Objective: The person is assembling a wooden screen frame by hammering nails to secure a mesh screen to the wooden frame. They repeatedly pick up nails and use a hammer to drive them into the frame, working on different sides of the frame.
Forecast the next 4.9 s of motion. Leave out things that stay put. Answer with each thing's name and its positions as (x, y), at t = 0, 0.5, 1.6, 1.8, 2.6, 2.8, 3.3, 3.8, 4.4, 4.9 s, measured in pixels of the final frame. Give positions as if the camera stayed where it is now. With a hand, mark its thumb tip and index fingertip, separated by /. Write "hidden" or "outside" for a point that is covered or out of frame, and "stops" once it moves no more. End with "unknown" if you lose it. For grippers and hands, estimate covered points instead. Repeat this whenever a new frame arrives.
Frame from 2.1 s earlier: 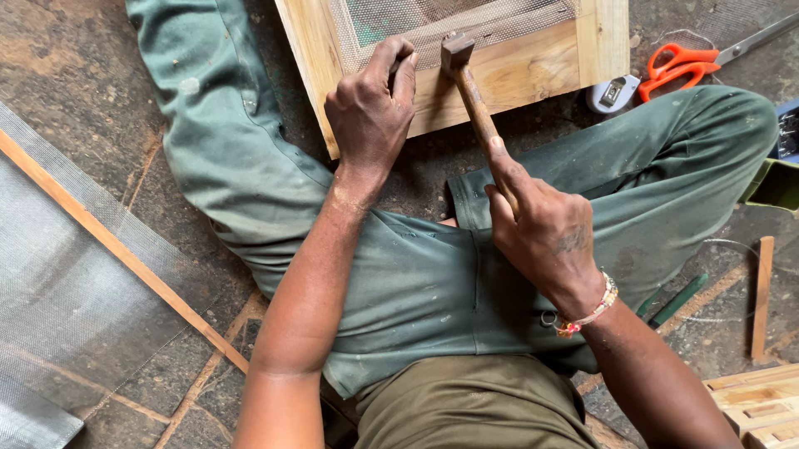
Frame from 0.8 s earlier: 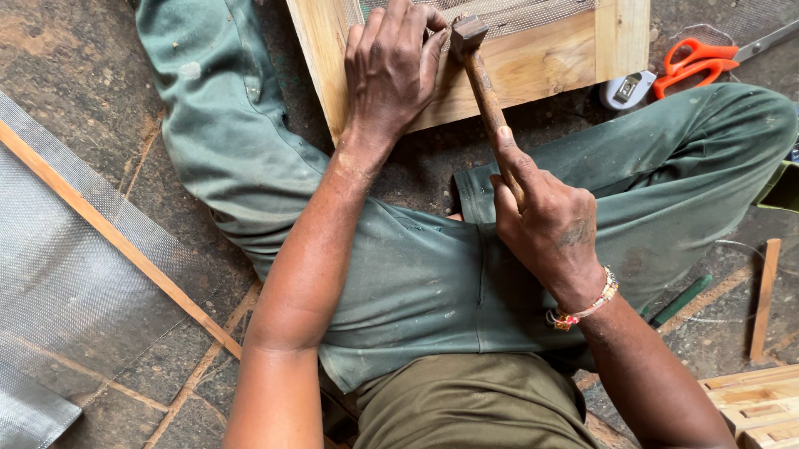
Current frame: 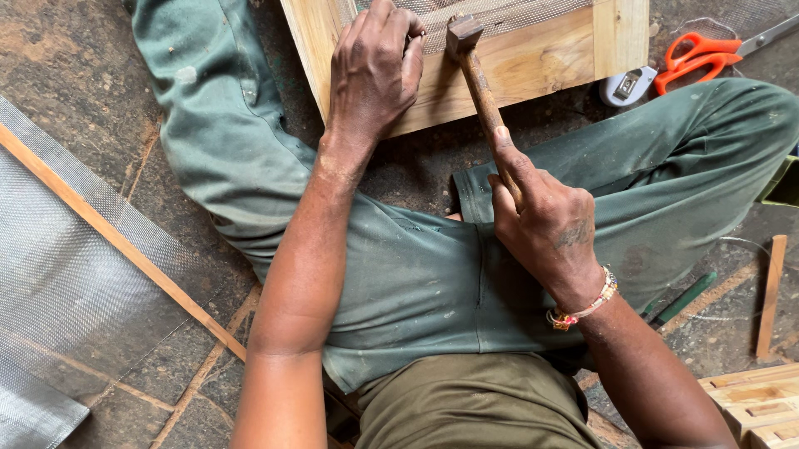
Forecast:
left hand: (419, 39)/(410, 35) (421, 43)/(410, 31) (418, 39)/(409, 41) (418, 39)/(408, 36) (421, 40)/(409, 36) (419, 43)/(408, 42) (421, 42)/(411, 42) (419, 45)/(410, 48) (425, 125)/(394, 48) (431, 135)/(395, 64)
right hand: (497, 180)/(500, 131) (494, 177)/(495, 130) (489, 174)/(496, 124) (490, 175)/(494, 122) (488, 174)/(493, 123) (484, 177)/(495, 124) (483, 176)/(496, 119) (482, 166)/(499, 121) (485, 180)/(495, 129) (485, 174)/(496, 124)

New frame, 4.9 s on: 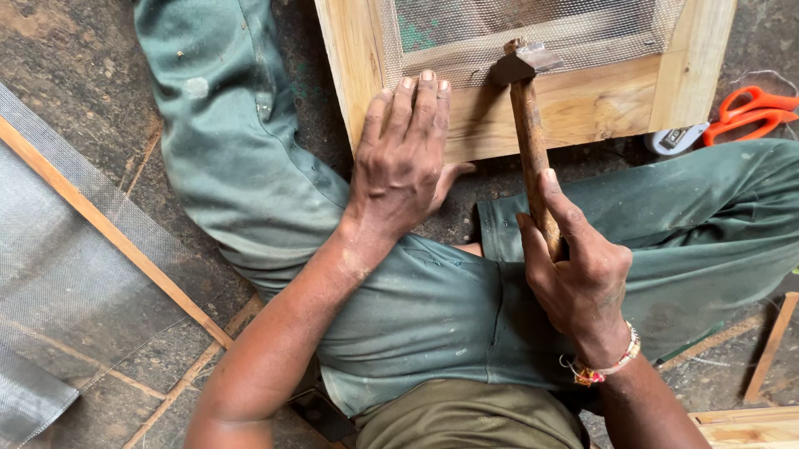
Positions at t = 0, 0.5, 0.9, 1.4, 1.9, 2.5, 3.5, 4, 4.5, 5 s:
wooden-handled hammer: (534, 162) (576, 182) (732, 241) (790, 270) (795, 292) (792, 294) (748, 239) (755, 269) (704, 237) (536, 177)
left hand: (465, 158)/(440, 83) (477, 55)/(474, 46) (508, 77)/(503, 61) (611, 372)/(623, 363) (640, 364)/(650, 348) (623, 357)/(631, 348) (515, 167)/(526, 154) (408, 69)/(398, 64) (401, 63)/(395, 56) (399, 60)/(390, 57)
right hand: (522, 216)/(547, 171) (556, 225)/(598, 166) (705, 283)/(756, 234) (783, 308)/outside (790, 310)/outside (792, 312)/outside (736, 282)/(749, 247) (751, 308)/(772, 267) (669, 291)/(731, 243) (530, 230)/(544, 194)

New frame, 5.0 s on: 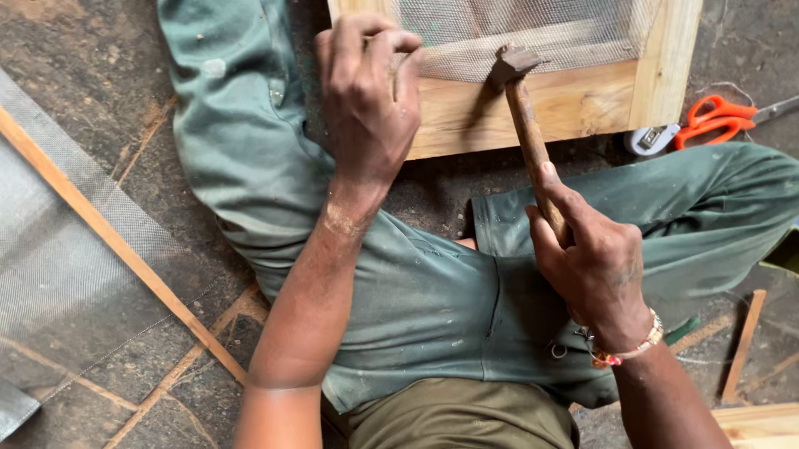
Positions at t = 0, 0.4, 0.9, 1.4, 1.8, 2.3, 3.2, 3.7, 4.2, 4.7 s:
wooden-handled hammer: (537, 160) (541, 151) (542, 151) (547, 150) (546, 149) (546, 151) (557, 153) (544, 154) stops
small metal nail: hidden hidden (533, 62) (556, 58) (573, 56) (562, 62) hidden hidden (501, 81) (501, 81)
left hand: (415, 49)/(407, 47) (471, 60)/(481, 52) (481, 63)/(483, 53) (475, 68)/(485, 60) (479, 69)/(491, 57) (478, 64)/(487, 39) (483, 61)/(488, 22) (485, 63)/(479, 18) (477, 75)/(474, 32) (486, 81)/(461, 48)
right hand: (531, 211)/(545, 173) (536, 207)/(548, 170) (536, 205)/(550, 167) (542, 204)/(555, 164) (542, 207)/(555, 163) (542, 208)/(557, 166) (542, 211)/(570, 169) (536, 205)/(554, 164) stops

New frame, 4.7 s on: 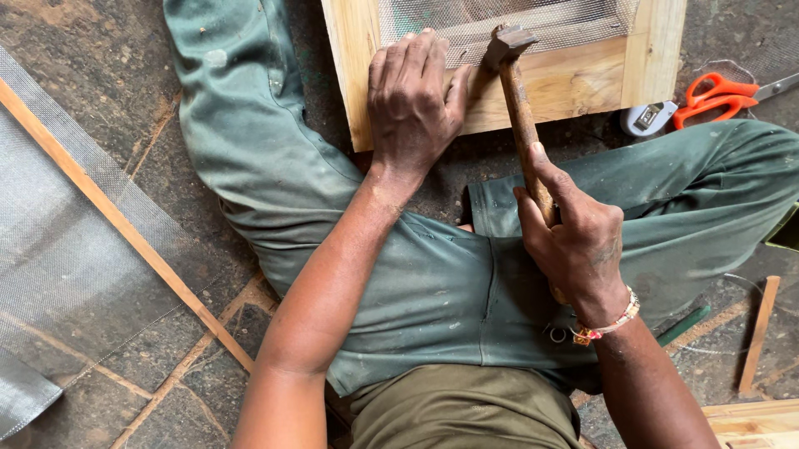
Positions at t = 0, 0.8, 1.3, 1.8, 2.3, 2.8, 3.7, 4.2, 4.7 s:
wooden-handled hammer: (526, 137) (500, 142) (545, 114) (553, 74) (541, 84) (561, 65) (546, 85) (584, 58) (577, 105)
wooden frame with mesh screen: (504, 45) (504, 45) (520, 7) outside outside outside outside outside outside
left hand: (466, 68)/(440, 36) (464, 136)/(434, 54) (512, 97)/(460, 28) (516, 86)/(462, 12) (519, 84)/(465, 11) (522, 81)/(465, 3) (528, 79)/(465, 5) (522, 81)/(462, 7) (526, 79)/(468, 6)
right hand: (519, 192)/(533, 146) (486, 193)/(510, 151) (512, 171)/(556, 127) (517, 137)/(558, 97) (520, 141)/(548, 94) (537, 129)/(574, 81) (535, 139)/(562, 86) (555, 123)/(588, 77) (549, 153)/(593, 94)

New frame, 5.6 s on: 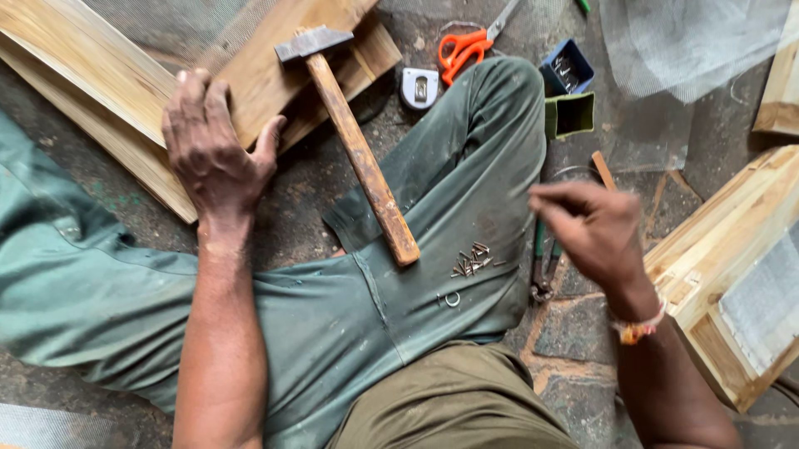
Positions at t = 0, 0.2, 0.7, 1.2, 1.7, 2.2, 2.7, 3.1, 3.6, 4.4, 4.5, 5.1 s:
wooden frame with mesh screen: (194, 44) (195, 52) (198, 69) (192, 75) (186, 84) (189, 85) (204, 88) (162, 81) (151, 28) stops
small metal nail: hidden hidden (483, 231) (491, 231) (476, 228) (474, 228) (478, 228) (463, 222) (329, 209) hidden hidden hidden
left hand: (276, 125)/(217, 89) (269, 128)/(215, 87) (269, 127)/(215, 85) (268, 127)/(215, 83) (265, 128)/(210, 83) (266, 126)/(211, 80) (271, 127)/(213, 92) (250, 127)/(203, 103) (324, 215)/(318, 199) (177, 125)/(155, 103) (177, 127)/(155, 106) (161, 115)/(147, 101)
right hand: (542, 197)/(535, 192) (510, 247)/(507, 236) (493, 233)/(494, 227) (508, 228)/(502, 222) (497, 217)/(496, 208) (485, 238)/(489, 226) (490, 237)/(492, 228) (475, 224)/(480, 218) (342, 213)/(349, 198) (329, 203)/(323, 155) (327, 202)/(321, 153) (332, 207)/(324, 159)

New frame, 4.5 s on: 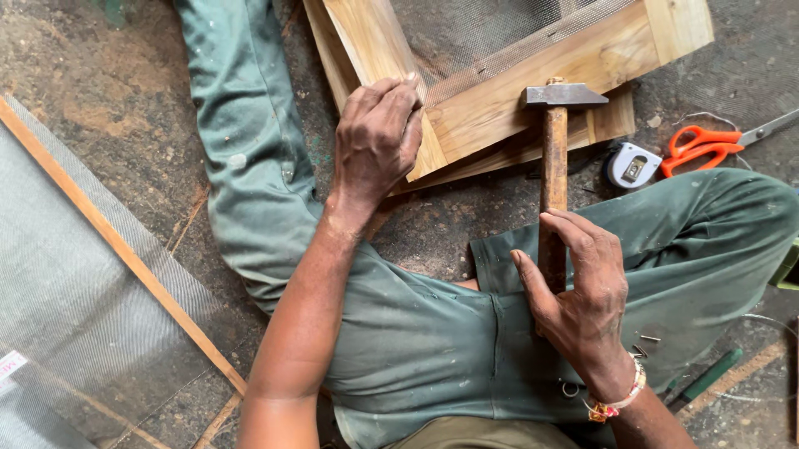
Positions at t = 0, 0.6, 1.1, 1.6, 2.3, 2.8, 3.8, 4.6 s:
wooden-handled hammer: (554, 200) (548, 200) (489, 269) stops
wooden frame with mesh screen: (497, 52) (497, 52) (497, 52) outside (466, 30) (455, 28) (452, 47) (437, 38)
left hand: (415, 113)/(412, 88) (412, 99)/(409, 83) (406, 89)/(403, 82) (362, 89)/(360, 92) (312, 61)/(304, 60) (303, 66)/(296, 68) (354, 101)/(344, 80) (367, 101)/(336, 59)
right hand: (517, 253)/(550, 215) (519, 261)/(549, 221) (531, 258)/(566, 220) (646, 27)/(683, 18) (542, 200)/(568, 207) (542, 89)/(560, 39) (539, 100)/(566, 21) (540, 95)/(567, 19)

